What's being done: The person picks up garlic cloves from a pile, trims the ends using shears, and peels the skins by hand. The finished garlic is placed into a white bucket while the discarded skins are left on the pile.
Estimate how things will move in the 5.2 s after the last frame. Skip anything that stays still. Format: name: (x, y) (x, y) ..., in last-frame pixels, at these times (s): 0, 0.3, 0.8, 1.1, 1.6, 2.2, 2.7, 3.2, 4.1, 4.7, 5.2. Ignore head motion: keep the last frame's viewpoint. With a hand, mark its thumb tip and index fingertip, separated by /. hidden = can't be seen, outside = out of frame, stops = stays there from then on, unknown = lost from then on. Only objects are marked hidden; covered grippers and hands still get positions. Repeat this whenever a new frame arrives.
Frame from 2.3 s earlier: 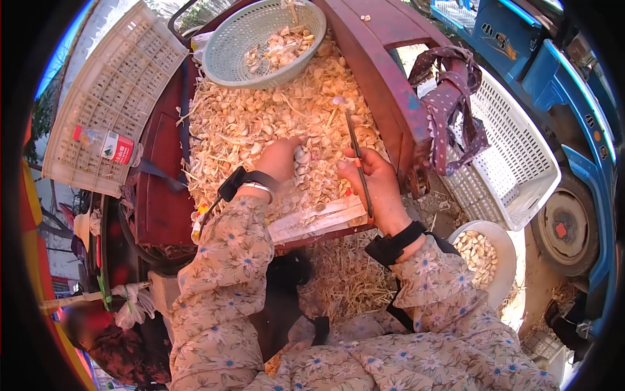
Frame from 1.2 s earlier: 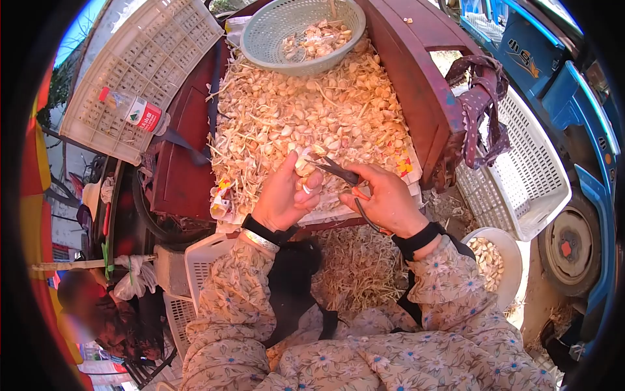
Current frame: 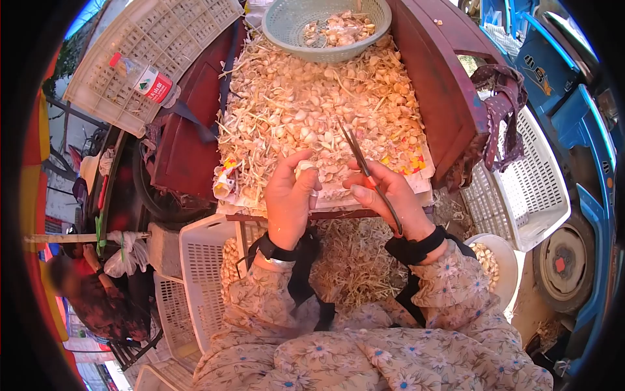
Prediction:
orange-handled shears: (369, 179) (353, 201) (350, 291) (330, 315) (350, 327) (519, 326) (420, 260) (409, 235) (382, 144) (392, 130) (376, 138)
large garlic clove: (305, 170) (326, 224) (314, 313) (306, 331) (309, 334) hidden hidden hidden hidden hidden hidden
left hand: (311, 168)/(310, 151) (341, 233)/(342, 203) (315, 328)/(330, 284) (312, 343)/(312, 312) (303, 329)/(316, 319) (480, 303)/(487, 306) (294, 169)/(292, 158) (327, 159)/(334, 146) (303, 147)/(312, 136) (314, 147)/(318, 140) (315, 144)/(311, 140)
right hand: (349, 190)/(346, 172) (336, 235)/(333, 194) (324, 307)/(326, 274) (310, 335)/(311, 300) (318, 341)/(328, 309) (509, 325)/(525, 315) (401, 265)/(410, 246) (393, 237)/(400, 228) (382, 156)/(388, 142) (355, 131)/(355, 121) (345, 129)/(348, 127)

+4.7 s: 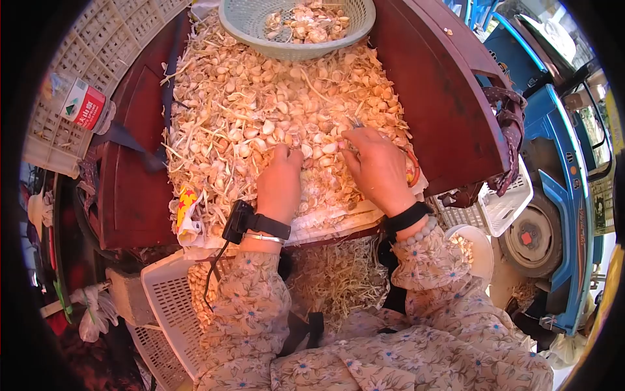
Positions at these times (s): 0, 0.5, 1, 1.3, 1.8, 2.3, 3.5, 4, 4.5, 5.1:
orange-handled shears: (394, 150) (381, 156) stops
garlic clove: hidden hidden hidden hidden (324, 160) (340, 172) (338, 185) (348, 202) (467, 271) hidden
left hand: (294, 168)/(297, 159) (298, 167)/(291, 161) (291, 139)/(286, 131) (293, 141)/(291, 132) (318, 164)/(318, 155) (332, 180)/(336, 169) (333, 193)/(338, 179) (348, 209)/(348, 201) (468, 273)/(467, 270) (493, 262)/(476, 262)
right hand: (350, 150)/(349, 138) (329, 144)/(330, 141) (350, 130)/(354, 128) (376, 179)/(376, 166) (358, 180)/(352, 177) (342, 179)/(339, 175) (350, 185)/(340, 184) (378, 188)/(370, 187) (516, 283)/(509, 279) (506, 282)/(500, 277)

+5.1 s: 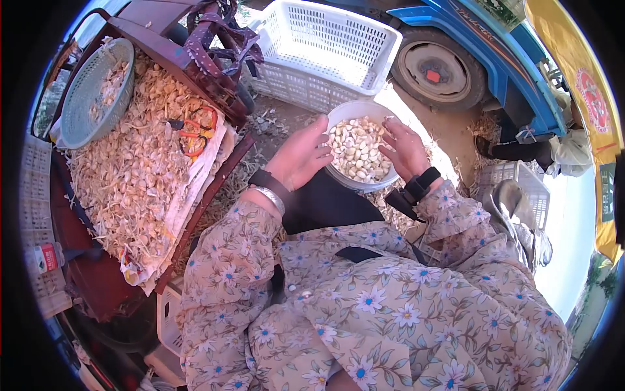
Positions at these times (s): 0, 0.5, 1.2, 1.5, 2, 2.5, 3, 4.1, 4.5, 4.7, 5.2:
sprouted garlic cloves: hidden hidden hidden hidden hidden (134, 296) (147, 290) (157, 254) (164, 271) (173, 271) (175, 280)
left hand: (323, 117)/(329, 130) (169, 208)/(177, 210) (205, 272)/(197, 259) (142, 232)/(140, 229) (141, 225)/(136, 221) (136, 296)/(133, 295) (151, 293)/(147, 290) (153, 272)/(154, 269) (165, 275)/(162, 262) (176, 272)/(167, 258) (182, 281)/(164, 273)
right hand: (390, 122)/(385, 124) (261, 134)/(256, 135) (152, 261)/(141, 244) (148, 219)/(142, 212) (145, 216)/(144, 213) (149, 216)/(143, 205) (142, 239)/(139, 235) (155, 236)/(150, 226) (150, 262)/(153, 257) (159, 254)/(163, 257) (169, 240)/(167, 239)

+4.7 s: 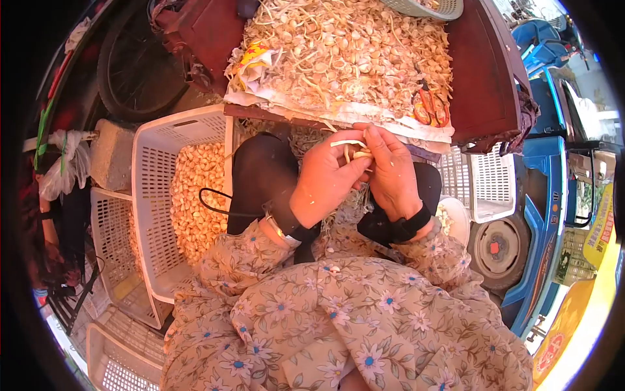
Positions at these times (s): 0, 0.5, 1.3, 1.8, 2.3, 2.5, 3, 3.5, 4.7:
sprouted garlic cloves: (355, 152) (356, 161) (228, 151) hidden hidden hidden hidden hidden hidden
left hand: (369, 160)/(370, 140) (354, 169)/(365, 146) (237, 148)/(236, 126) (295, 83)/(298, 76) (292, 85)/(290, 83) (304, 91)/(298, 87) (308, 89)/(308, 84) (298, 94)/(298, 88) (298, 80)/(301, 78)
right hand: (374, 130)/(358, 130) (389, 138)/(377, 130) (346, 83)/(348, 72) (374, 85)/(371, 78) (368, 81)/(367, 76) (379, 71)/(377, 78) (351, 96)/(347, 100) (322, 89)/(326, 87) (334, 78)/(333, 77)

